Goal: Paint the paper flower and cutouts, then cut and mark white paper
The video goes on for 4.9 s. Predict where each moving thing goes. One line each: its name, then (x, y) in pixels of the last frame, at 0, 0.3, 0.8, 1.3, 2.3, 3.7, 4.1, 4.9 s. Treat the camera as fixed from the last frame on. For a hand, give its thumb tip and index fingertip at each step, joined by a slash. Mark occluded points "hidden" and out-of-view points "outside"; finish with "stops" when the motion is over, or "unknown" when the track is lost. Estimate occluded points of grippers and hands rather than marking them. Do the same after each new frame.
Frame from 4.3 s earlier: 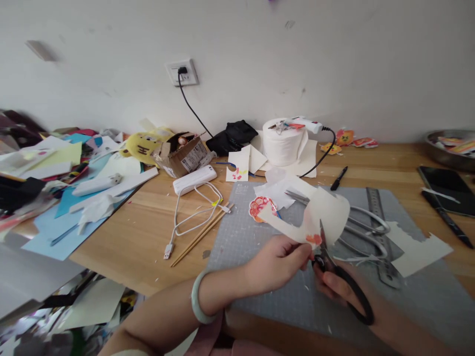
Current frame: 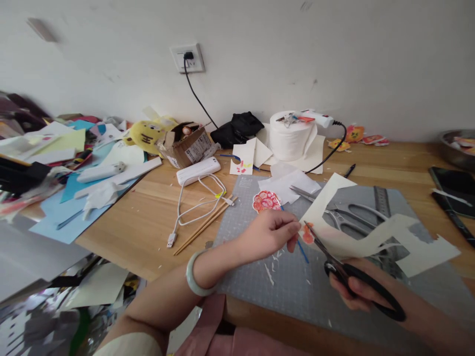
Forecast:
black-handled scissors: (338, 270) (338, 269) hidden hidden (338, 264) (343, 259) stops
white paper sheet with orange painted petals: (338, 229) (337, 226) (337, 222) (345, 229) (345, 228) (349, 224) stops
left hand: (302, 226)/(294, 247) (304, 221)/(294, 240) (302, 222)/(295, 238) (304, 219)/(299, 235) (322, 236)/(310, 240) (320, 237)/(301, 240) (317, 237)/(302, 240) (313, 236)/(299, 240)

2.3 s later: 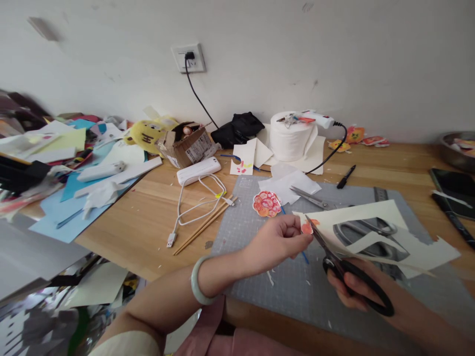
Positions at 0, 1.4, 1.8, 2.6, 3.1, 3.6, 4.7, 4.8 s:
black-handled scissors: (338, 265) (344, 260) (344, 259) (343, 257) (346, 258) (346, 257) (344, 264) (343, 264)
white paper sheet with orange painted petals: (345, 229) (350, 225) (350, 225) (349, 226) (350, 227) (351, 228) (324, 223) (321, 217)
left hand: (322, 237)/(310, 240) (320, 238)/(301, 240) (318, 238)/(302, 241) (313, 236)/(299, 240) (312, 235)/(298, 239) (311, 237)/(297, 236) (302, 210)/(292, 215) (297, 204)/(289, 210)
right hand: (340, 272)/(341, 290) (353, 265)/(348, 280) (351, 262)/(354, 282) (355, 258)/(357, 279) (357, 261)/(355, 277) (350, 261)/(355, 276) (355, 271)/(351, 290) (356, 273)/(353, 293)

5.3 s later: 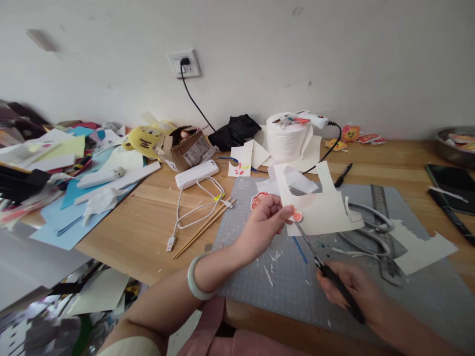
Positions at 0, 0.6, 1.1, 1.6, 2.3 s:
white paper sheet with orange painted petals: (315, 208) (301, 198) (303, 201) stops
left hand: (297, 207)/(286, 214) (306, 218)/(295, 209) (314, 224)/(300, 216) stops
right hand: (311, 277)/(330, 291) (317, 269)/(330, 286) (326, 266)/(332, 285) (320, 269)/(327, 285) (309, 271)/(324, 288)

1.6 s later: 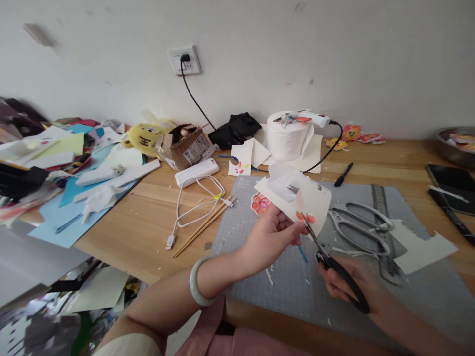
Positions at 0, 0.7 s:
right hand: (321, 268)/(327, 284) (309, 270)/(324, 287)

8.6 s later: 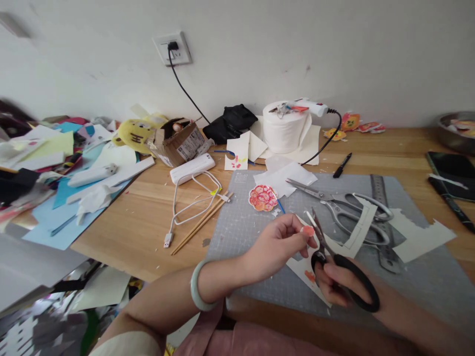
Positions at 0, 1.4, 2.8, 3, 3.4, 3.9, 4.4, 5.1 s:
black-handled scissors: (329, 259) (355, 248) hidden (333, 271) stops
small orange petal cutout: (307, 231) (325, 252) (305, 231) stops
left hand: (324, 230)/(304, 239) (324, 260)/(316, 259) (311, 238)/(301, 240) stops
right hand: (318, 262)/(329, 290) (322, 246)/(330, 260) unknown

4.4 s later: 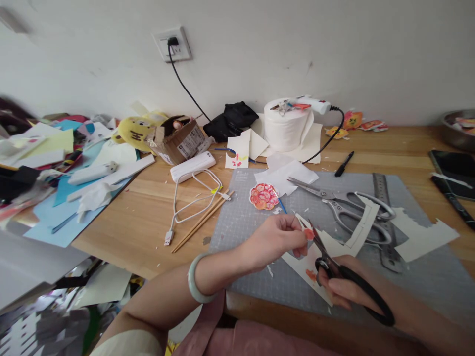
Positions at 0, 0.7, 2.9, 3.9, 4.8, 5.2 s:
black-handled scissors: (335, 270) (334, 268) (356, 250) (359, 249) (339, 268) (343, 271)
small orange petal cutout: (309, 234) (308, 233) (325, 260) (323, 252) (306, 232) (309, 237)
left hand: (312, 240)/(303, 242) (314, 239)/(305, 243) (321, 263)/(316, 261) (334, 262)/(318, 256) (312, 240)/(302, 245) (312, 245)/(304, 250)
right hand: (319, 281)/(332, 292) (320, 274)/(331, 291) (321, 254)/(327, 263) (323, 253)/(336, 270) (346, 274)/(330, 299) (353, 278)/(346, 298)

